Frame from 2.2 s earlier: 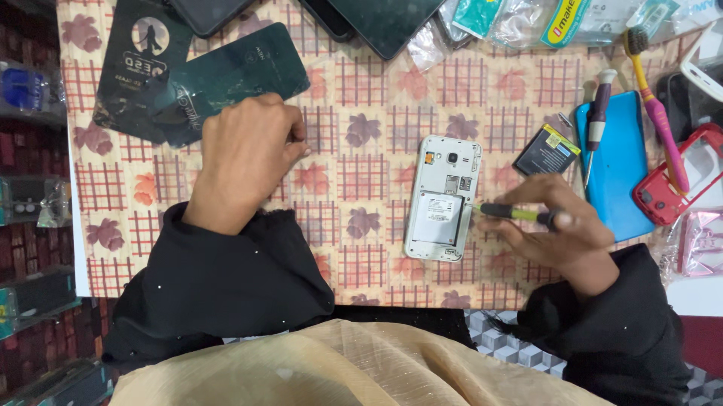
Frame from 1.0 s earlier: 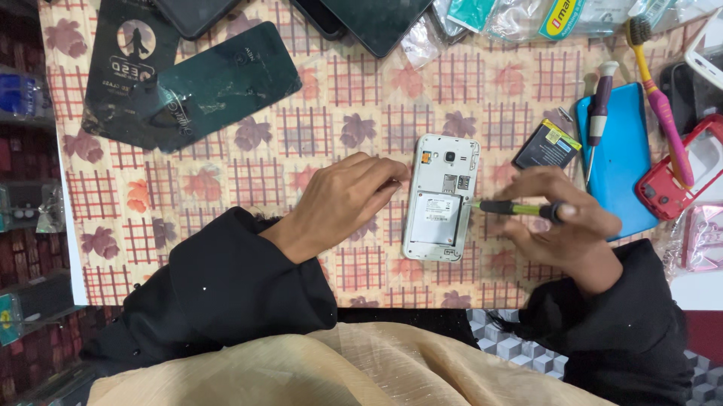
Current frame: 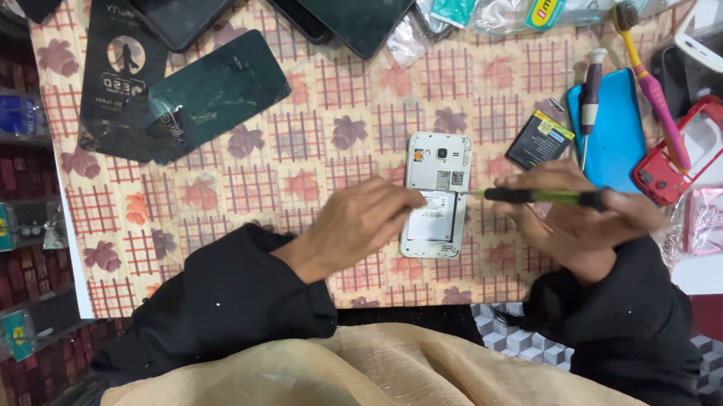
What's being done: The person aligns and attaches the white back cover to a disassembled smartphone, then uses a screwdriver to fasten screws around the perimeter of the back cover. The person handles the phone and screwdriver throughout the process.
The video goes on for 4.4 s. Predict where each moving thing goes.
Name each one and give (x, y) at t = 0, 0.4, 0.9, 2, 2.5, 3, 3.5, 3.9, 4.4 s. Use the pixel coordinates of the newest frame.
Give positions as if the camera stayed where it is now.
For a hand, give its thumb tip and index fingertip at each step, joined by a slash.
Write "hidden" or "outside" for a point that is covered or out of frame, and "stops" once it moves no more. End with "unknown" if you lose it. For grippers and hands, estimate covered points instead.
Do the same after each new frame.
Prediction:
green and black screwdriver: (544, 196) (523, 239) (520, 252) (525, 168) (516, 161) (501, 159) (489, 174) (497, 174) (489, 184)
left hand: (415, 217)/(420, 198) (427, 242)/(432, 213) (429, 245)/(437, 220) (423, 226)/(420, 190) (417, 218)/(420, 188) (422, 286)/(433, 270) (371, 246)/(374, 227) (374, 247)/(373, 230) (424, 243)/(419, 225)
right hand: (505, 198)/(576, 199) (524, 268)/(486, 248) (494, 272)/(486, 235) (506, 185)/(580, 179) (482, 165)/(543, 155) (476, 163)/(533, 156) (471, 177)/(521, 176) (478, 176)/(528, 180) (465, 177)/(498, 172)

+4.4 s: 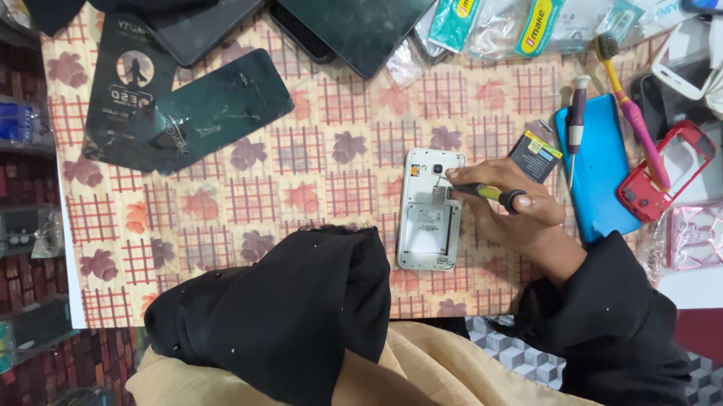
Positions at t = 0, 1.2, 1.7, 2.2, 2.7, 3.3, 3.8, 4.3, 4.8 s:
green and black screwdriver: (486, 192) (500, 194) (491, 208) (488, 173) (479, 183) (486, 169) (483, 189) (481, 184) (487, 188)
white disassembled smartphone: (430, 210) (430, 210) (430, 210) (430, 210) (431, 207) (438, 222) (438, 221) (436, 222) (435, 234)
left hand: (427, 244)/(422, 227) (450, 79)/outside (459, 76)/outside (432, 207)/(442, 140) (424, 237)/(425, 154) (424, 225)/(423, 155) (424, 230)/(427, 154) (420, 222)/(428, 153) (431, 227)/(436, 171)
right hand: (462, 187)/(494, 179) (487, 186)/(533, 198) (475, 194)/(524, 205) (465, 198)/(513, 178) (462, 189)/(506, 182) (465, 180)/(509, 149) (457, 198)/(514, 180) (463, 198)/(471, 181) (456, 207)/(524, 198)

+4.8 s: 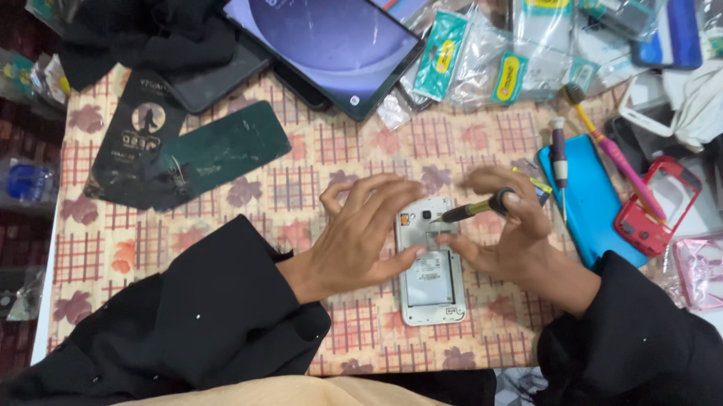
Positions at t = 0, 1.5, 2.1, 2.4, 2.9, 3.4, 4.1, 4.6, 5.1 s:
green and black screwdriver: (474, 209) (466, 192) (459, 197) (461, 198) (465, 199) (463, 200) (466, 196) (472, 200) (453, 233)
white disassembled smartphone: (429, 261) (425, 236) (427, 251) stops
left hand: (424, 252)/(423, 190) (488, 320)/(512, 257) (414, 254)/(410, 183) (409, 250)/(409, 182) (409, 251)/(408, 184) (410, 250)/(409, 186) (411, 250)/(410, 186) (412, 249)/(409, 186) (411, 271)/(410, 189)
right hand: (448, 236)/(508, 205) (452, 206)/(495, 173) (454, 234)/(487, 193) (453, 229)/(487, 189) (456, 215)/(487, 181) (457, 208)/(498, 176) (449, 209)/(485, 174) (461, 210)/(486, 182) (442, 242)/(472, 218)

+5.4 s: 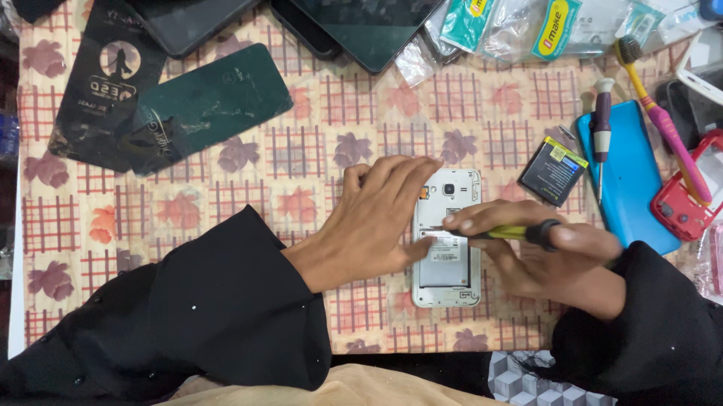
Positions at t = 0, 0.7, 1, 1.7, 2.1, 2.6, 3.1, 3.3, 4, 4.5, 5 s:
green and black screwdriver: (503, 231) (484, 290) (485, 294) (476, 300) (475, 308) (474, 300) (472, 298) (477, 300) (474, 300) (479, 305) (523, 297)
white disassembled smartphone: (446, 238) (434, 215) stops
left hand: (429, 248)/(434, 164) (414, 216)/(416, 147) (415, 217)/(415, 148) stops
right hand: (479, 244)/(543, 225) (465, 299)/(504, 280) (476, 309)/(489, 292) (492, 311)/(508, 302) (500, 345)/(476, 308) (479, 332)/(517, 313) (470, 336)/(499, 313) (485, 335)/(501, 311) (474, 345)/(515, 311) (508, 317)/(464, 304) (546, 304)/(490, 302)

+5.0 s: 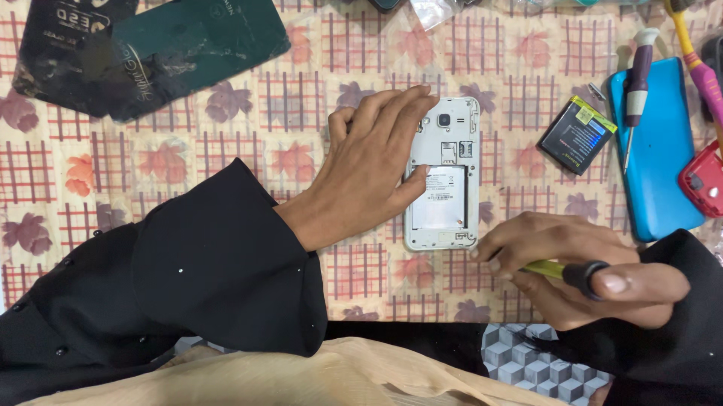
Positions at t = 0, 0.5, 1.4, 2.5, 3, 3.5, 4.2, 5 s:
green and black screwdriver: (540, 267) (523, 266) (526, 268) (519, 279) (514, 280) (514, 275) (513, 278) (507, 279)
right hand: (565, 277)/(501, 271) (549, 270)/(492, 267) (508, 287)/(508, 265) (506, 300)/(547, 289) (506, 317)/(553, 296) (528, 308)/(565, 291) (544, 302)/(505, 273) (552, 308)/(501, 272)

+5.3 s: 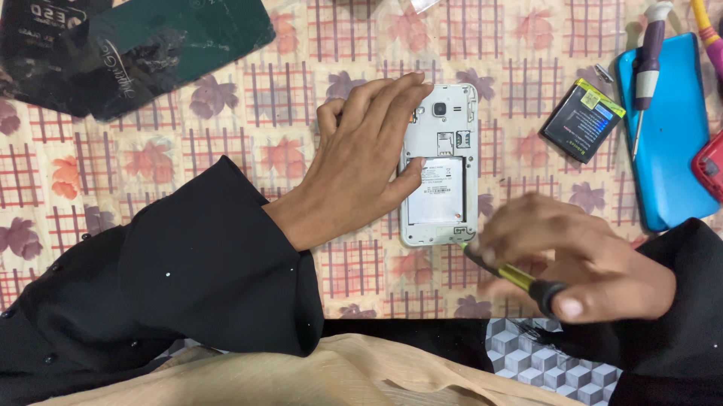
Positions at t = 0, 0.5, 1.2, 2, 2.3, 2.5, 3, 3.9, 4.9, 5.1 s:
green and black screwdriver: (512, 274) (513, 270) (520, 271) (628, 241) (617, 235) (622, 233) (528, 250) (519, 266) (512, 267) (513, 263)
white disassembled smartphone: (439, 165) (438, 165) (439, 165) (422, 160) (424, 160) (429, 160) (429, 160) (436, 163) stops
left hand: (417, 167)/(422, 88) (417, 168)/(421, 89) (417, 168)/(421, 89) (428, 234)/(427, 233) (428, 227)/(428, 212) (406, 224)/(410, 206) (340, 168)/(346, 153) (402, 210)/(412, 194) (420, 253)/(427, 233) (422, 257)/(429, 230)
right hand: (518, 296)/(508, 271) (541, 290)/(494, 269) (564, 289)/(498, 269) (560, 221)/(602, 202) (549, 218)/(606, 203) (550, 216)/(608, 196) (513, 277)/(502, 246) (501, 284)/(578, 274) (546, 286)/(529, 261) (537, 291)/(525, 263)

